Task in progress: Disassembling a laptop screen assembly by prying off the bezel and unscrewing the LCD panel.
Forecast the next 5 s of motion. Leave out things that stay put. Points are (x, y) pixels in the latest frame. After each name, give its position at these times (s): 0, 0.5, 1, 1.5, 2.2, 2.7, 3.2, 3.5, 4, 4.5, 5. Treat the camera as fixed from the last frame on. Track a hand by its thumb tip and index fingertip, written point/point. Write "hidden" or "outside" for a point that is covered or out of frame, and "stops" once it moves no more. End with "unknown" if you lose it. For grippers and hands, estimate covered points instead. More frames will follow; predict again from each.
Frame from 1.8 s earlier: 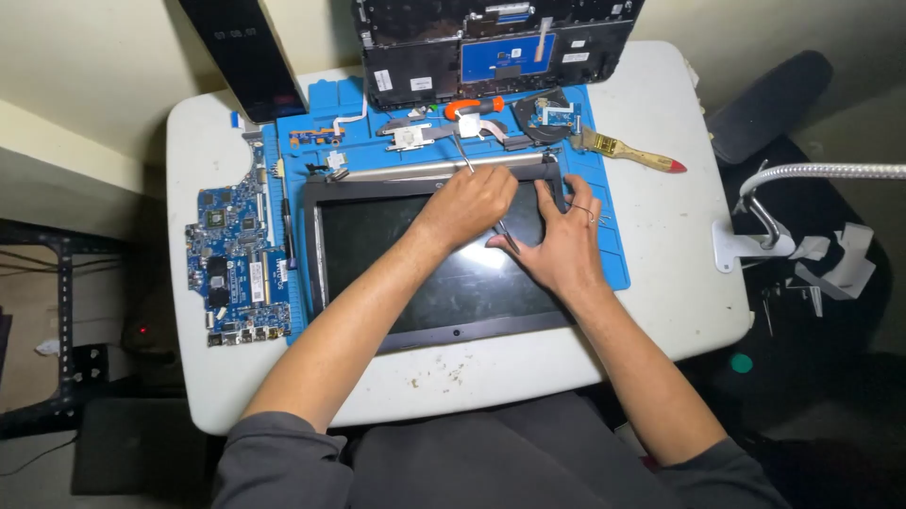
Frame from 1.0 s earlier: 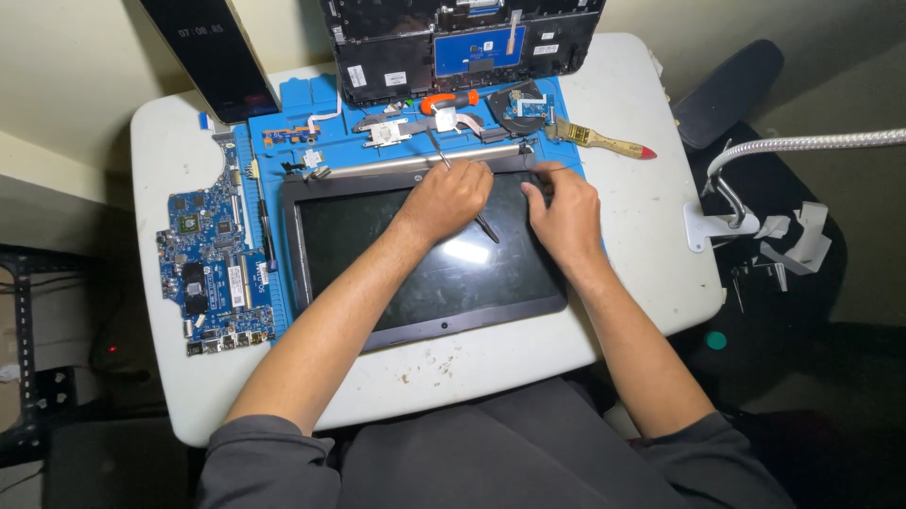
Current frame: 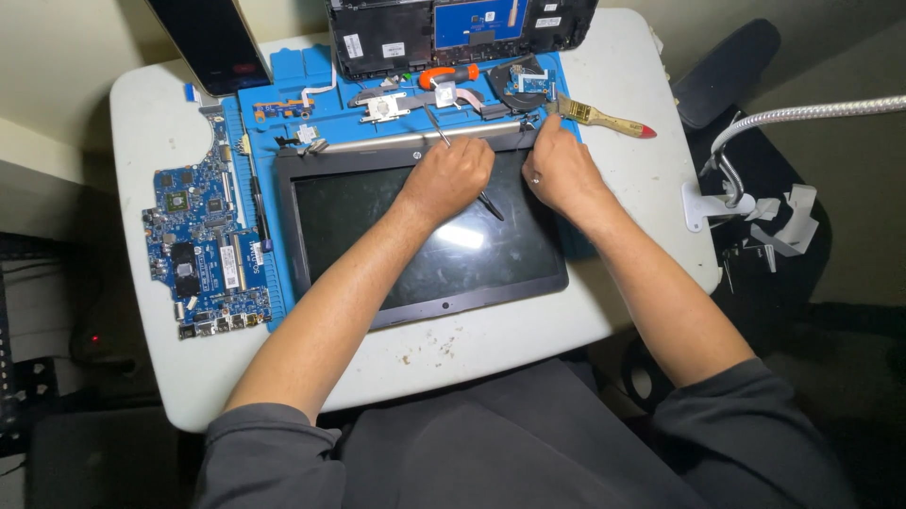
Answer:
black plastic screen bezel: (416, 156) (417, 156) (418, 158) (418, 157) (418, 158) (418, 158) (418, 158) (426, 180) (433, 245) (394, 282) (378, 282)
metal pry tool: (464, 165) (466, 165) (465, 166) (466, 165) (463, 165) (461, 165) (463, 166) (476, 190) (488, 261) (442, 304) (413, 298)
left hand: (479, 152)/(478, 154) (481, 154)/(479, 158) (484, 156)/(481, 158) (481, 157)/(480, 157) (481, 159)/(480, 155) (481, 158)/(481, 153) (482, 156)/(481, 154) (492, 183)/(492, 180) (503, 248)/(515, 243) (482, 283)/(489, 264) (455, 268)/(461, 248)
right hand: (538, 158)/(547, 141) (537, 171)/(544, 145) (540, 157)/(543, 142) (519, 205)/(553, 170) (514, 224)/(551, 191) (521, 264)/(560, 214) (540, 234)/(558, 232) (563, 254)/(575, 267) (496, 161)/(496, 137) (453, 144)/(458, 128) (454, 142)/(460, 127)

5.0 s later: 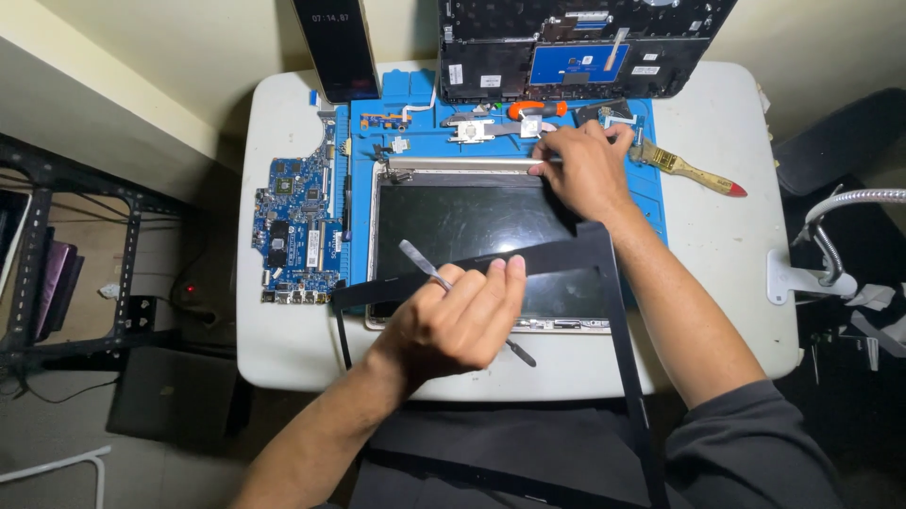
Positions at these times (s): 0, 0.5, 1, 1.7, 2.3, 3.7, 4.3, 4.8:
black plastic screen bezel: (439, 281) (520, 164) (658, 38) (561, 86) (573, 81) (563, 98) stops
metal pry tool: (467, 303) (290, 108) (344, 136) (393, 83) (421, 84) (422, 100) (410, 113) (518, 259)
left hand: (511, 283)/(520, 265) (308, 76)/(320, 97) (368, 95)/(366, 137) (422, 39)/outside (447, 50)/(449, 29) (458, 80)/(435, 65) (444, 123)/(418, 109) (538, 278)/(546, 281)
right hand: (532, 169)/(541, 156) (424, 391)/(429, 278) (719, 221)/(685, 201) (794, 62)/(752, 81) (792, 14)/outside (707, 43)/(749, 12) (685, 94)/(711, 84) (556, 290)/(541, 301)

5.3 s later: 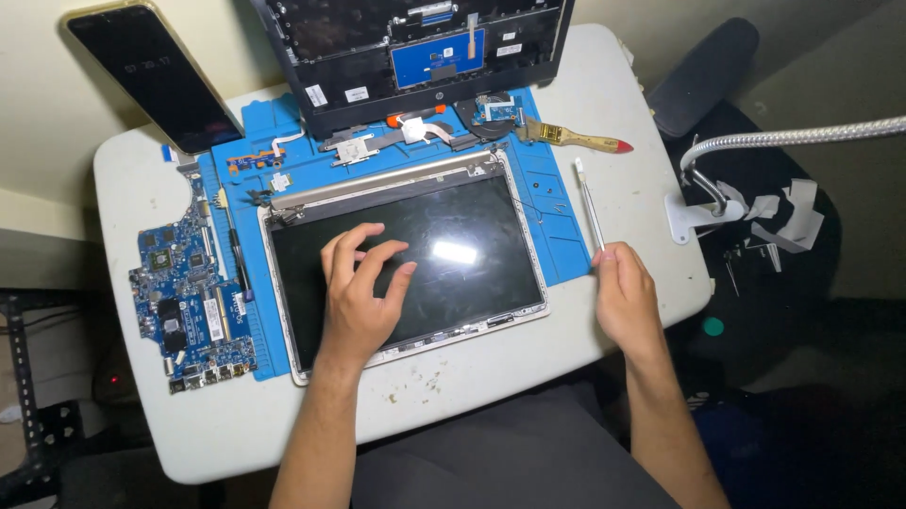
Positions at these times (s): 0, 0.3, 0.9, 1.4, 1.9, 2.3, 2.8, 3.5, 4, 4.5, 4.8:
metal pry tool: (596, 230) (590, 232) (595, 224) (579, 204) stops
black screwdriver with blue cap: (235, 247) (235, 247) (235, 247) (235, 247) (227, 246) (155, 307) (142, 321) (141, 318) (150, 334) stops
laptop LCD screen assembly: (405, 263) (405, 263) (405, 263) (405, 263) (405, 263) (405, 263) (406, 264) (419, 271) stops
left hand: (413, 263)/(406, 248) (413, 269)/(409, 259) (420, 272)/(415, 266) (273, 265)/(263, 259) (239, 258)/(233, 247) (163, 302)/(149, 288) (135, 318)/(109, 324) (123, 325)/(109, 338) (143, 338)/(131, 351) (152, 334)/(140, 345) (155, 333)/(140, 343)
right hand: (614, 251)/(593, 266) (604, 241)/(589, 258) (601, 243)/(607, 238) (602, 246)/(604, 242) (389, 372)/(370, 326) (395, 355)/(367, 339) (400, 359)/(370, 329) (388, 357)/(375, 329) (286, 247)/(280, 232) (284, 210)/(292, 211) (290, 209)/(293, 207)

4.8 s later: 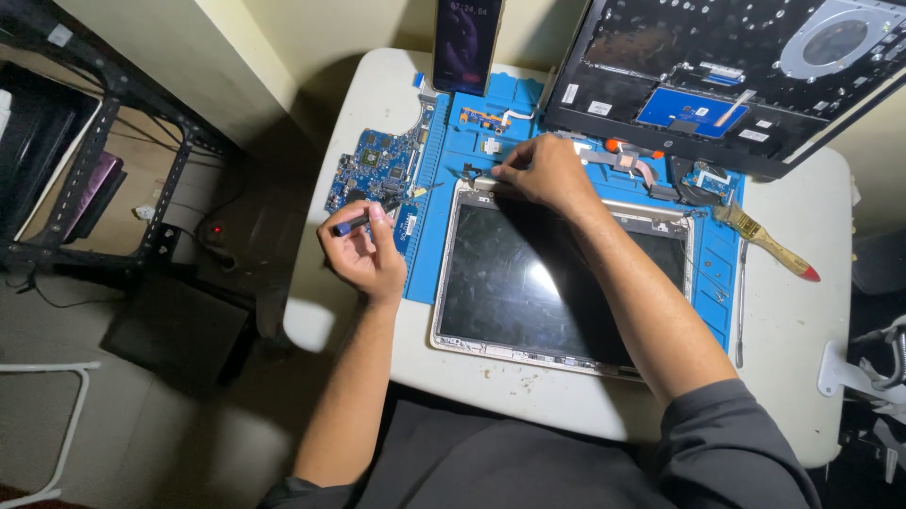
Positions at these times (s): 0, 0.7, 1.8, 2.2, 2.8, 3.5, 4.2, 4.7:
black screwdriver with blue cap: (385, 209) (382, 209) (476, 161) (477, 159) (500, 155) (508, 147) (497, 150) (503, 145)
left hand: (374, 210)/(362, 211) (369, 210)/(356, 212) (474, 153)/(473, 150) (475, 151)/(476, 148) (505, 150)/(515, 149) (532, 148)/(505, 142) (504, 149)/(521, 128) (531, 141)/(515, 117)
right hand: (500, 170)/(501, 170) (489, 164)/(491, 158) (540, 248)/(540, 222) (541, 248)/(543, 223) (541, 247)/(542, 223) (495, 191)/(529, 154) (493, 172)/(521, 105) (489, 171)/(520, 133)

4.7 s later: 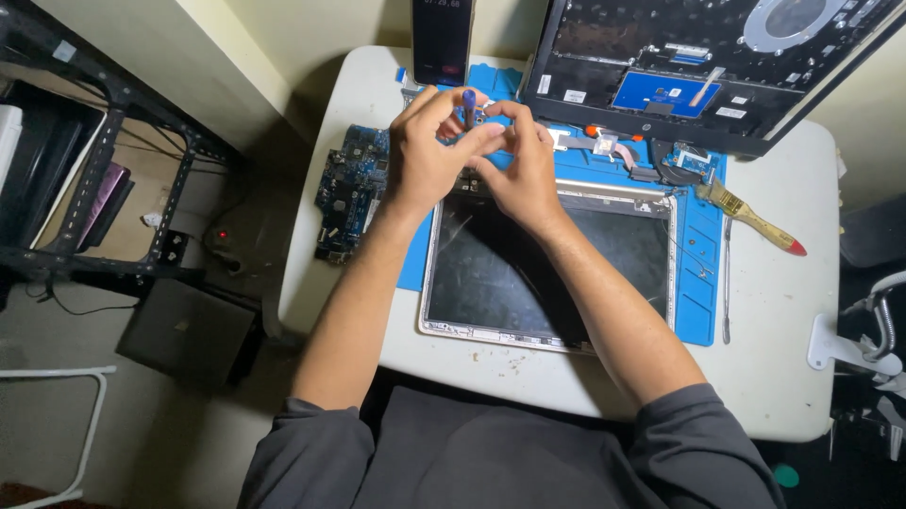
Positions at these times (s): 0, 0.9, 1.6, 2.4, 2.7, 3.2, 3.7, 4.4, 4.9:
black screwdriver with blue cap: (470, 130) (421, 140) (438, 186) (453, 189) (563, 176) (691, 152) (698, 152) (716, 166) (725, 172)
left hand: (496, 125)/(479, 102) (436, 123)/(430, 131) (412, 156)/(416, 163) (427, 159)/(432, 170) (554, 154)/(552, 166) (709, 147)/(699, 155) (711, 146)/(712, 154) (718, 158)/(741, 167) (737, 181)/(718, 167)
right hand: (461, 157)/(487, 118) (514, 193)/(514, 172) (674, 239)/(679, 232) (733, 263)/(732, 248) (742, 224)/(733, 212) (653, 198)/(660, 192) (650, 201)/(657, 194) (645, 201)/(660, 205) (659, 204)/(659, 211)

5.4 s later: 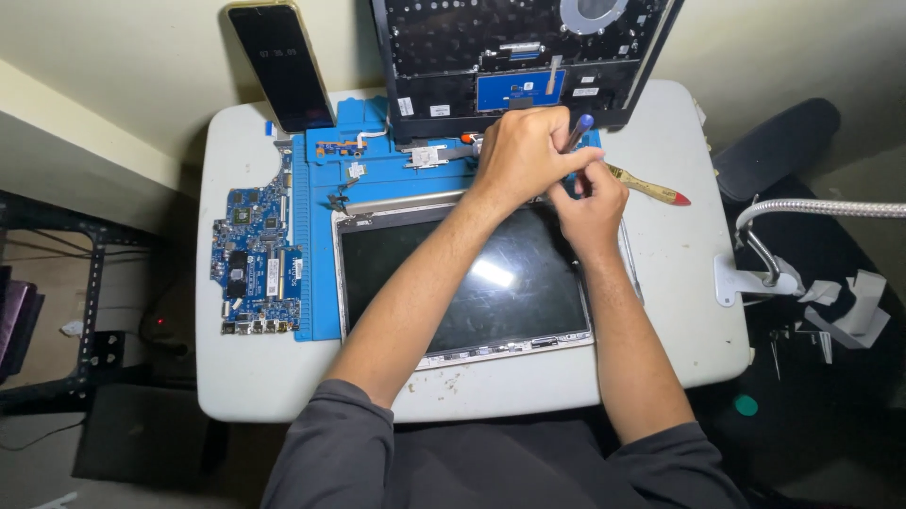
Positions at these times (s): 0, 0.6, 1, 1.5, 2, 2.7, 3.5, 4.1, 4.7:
black screwdriver with blue cap: (568, 150) (563, 155) (563, 157) (566, 153) (455, 156) (427, 165) (298, 155) (255, 293) (280, 325)
left hand: (597, 152)/(547, 151) (583, 155)/(591, 140) (601, 159)/(556, 144) (570, 160)/(577, 129) (452, 139)/(445, 140) (423, 147)/(414, 149) (254, 144)/(259, 147) (230, 284)/(236, 286) (295, 316)/(300, 322)
right hand: (550, 174)/(570, 184) (549, 173)/(547, 171) (557, 167)/(574, 156) (552, 165)/(578, 130) (542, 201)/(552, 171) (601, 222)/(600, 221) (446, 369)/(442, 318) (433, 342)/(424, 305) (437, 340)/(422, 307)

